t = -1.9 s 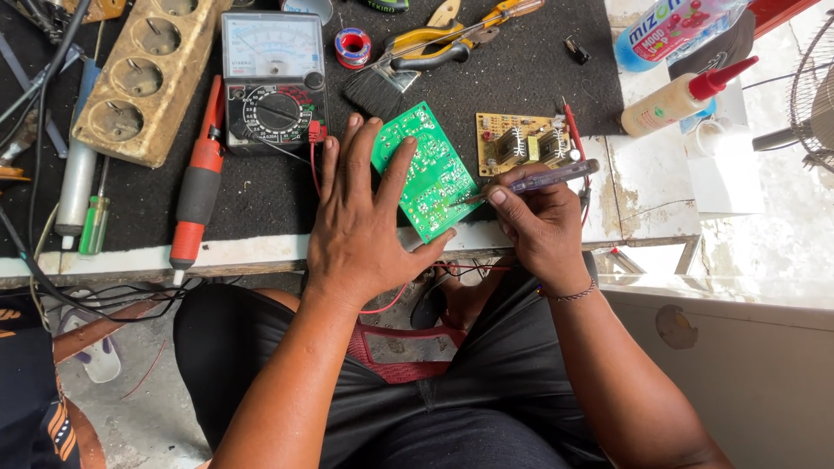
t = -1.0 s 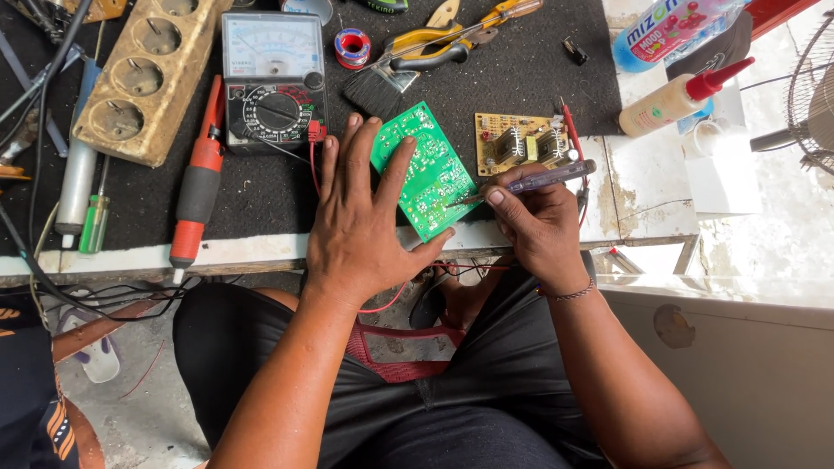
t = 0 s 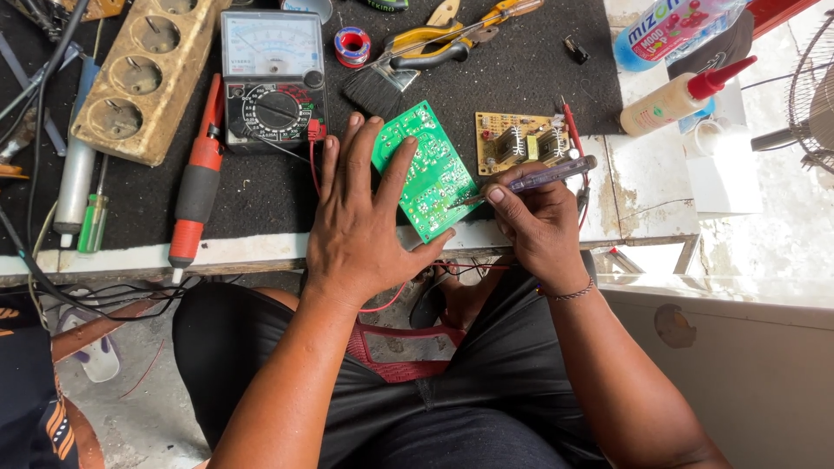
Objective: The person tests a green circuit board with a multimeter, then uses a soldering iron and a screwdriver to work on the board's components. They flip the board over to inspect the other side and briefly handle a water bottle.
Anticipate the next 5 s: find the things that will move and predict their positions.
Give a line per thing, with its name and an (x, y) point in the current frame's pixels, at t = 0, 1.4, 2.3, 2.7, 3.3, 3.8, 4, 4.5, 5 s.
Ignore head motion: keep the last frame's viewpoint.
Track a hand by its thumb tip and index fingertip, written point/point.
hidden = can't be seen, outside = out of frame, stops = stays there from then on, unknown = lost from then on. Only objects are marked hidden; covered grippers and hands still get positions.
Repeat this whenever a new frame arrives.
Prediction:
green and tan circuit board: (427, 172) (418, 188) (444, 190) (440, 191) (448, 192) (462, 251) (449, 267) (451, 287) (468, 294)
translucent purple tester screwdriver: (525, 182) (508, 228) (516, 168) (512, 164) (528, 177) (576, 237) (560, 251) (562, 271) (570, 272)
left hand: (452, 232)/(413, 141) (448, 259)/(386, 144) (447, 247)/(410, 215) (443, 243)/(406, 220) (446, 260)/(414, 209) (484, 283)/(455, 220) (467, 298)/(438, 246) (467, 313)/(436, 254) (488, 331)/(465, 248)
right hand: (491, 189)/(501, 188) (466, 238)/(469, 219) (471, 154)/(484, 125) (468, 150)/(477, 122) (474, 163)/(484, 125) (517, 224)/(525, 189) (504, 242)/(508, 206) (497, 255)/(505, 223) (509, 260)/(520, 221)

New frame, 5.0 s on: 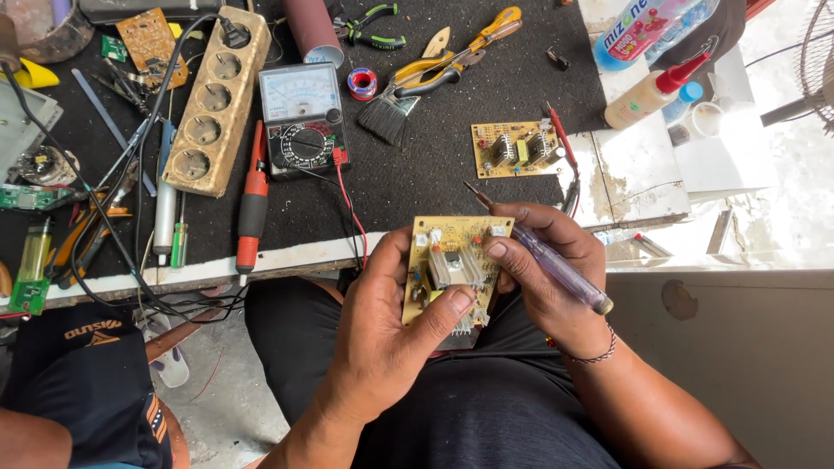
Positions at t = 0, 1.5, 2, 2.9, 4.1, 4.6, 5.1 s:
green and tan circuit board: (456, 272) (427, 223) (414, 219) (407, 210) (399, 212) (410, 200) (405, 190)
translucent purple tester screwdriver: (540, 250) (536, 265) (522, 283) (532, 180) (443, 178) stops
left hand: (464, 293)/(449, 237) (446, 276)/(448, 274) (424, 270)/(434, 283) (420, 221)/(397, 185) (408, 214)/(398, 190) (421, 184)/(398, 173) (413, 172)/(380, 149)
right hand: (490, 244)/(498, 213) (496, 280)/(507, 274) (485, 295)/(488, 287) (496, 187)/(495, 191) (618, 250)/(668, 285) unknown

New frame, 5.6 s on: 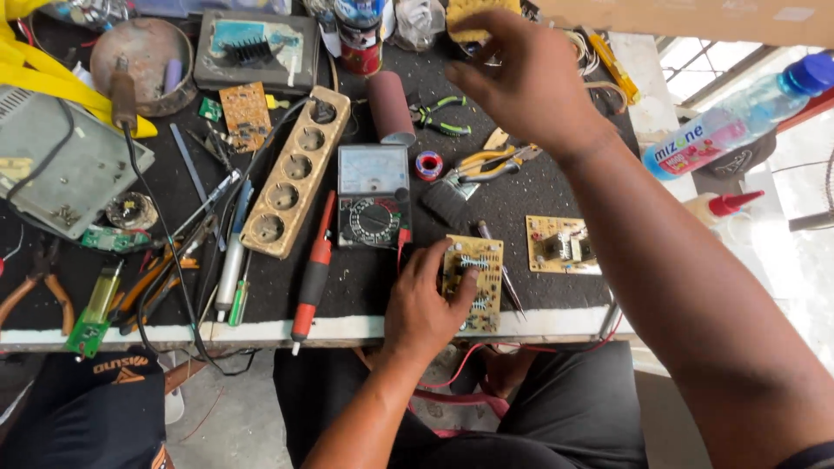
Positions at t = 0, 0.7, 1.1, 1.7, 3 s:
green and tan circuit board: (472, 284) (469, 280) (482, 287) (508, 308) (508, 308)
cut plastic bottle with blue label: (358, 13) outside (479, 195) (445, 261) (448, 260)
left hand: (471, 271)/(450, 240) (468, 265)/(453, 245) (461, 273)/(441, 240) (399, 242)/(407, 201) (404, 252)/(414, 212)
right hand: (451, 70)/(456, 29) outside (526, 231)/(504, 232) (522, 332)/(489, 313) (575, 391)/(545, 353)

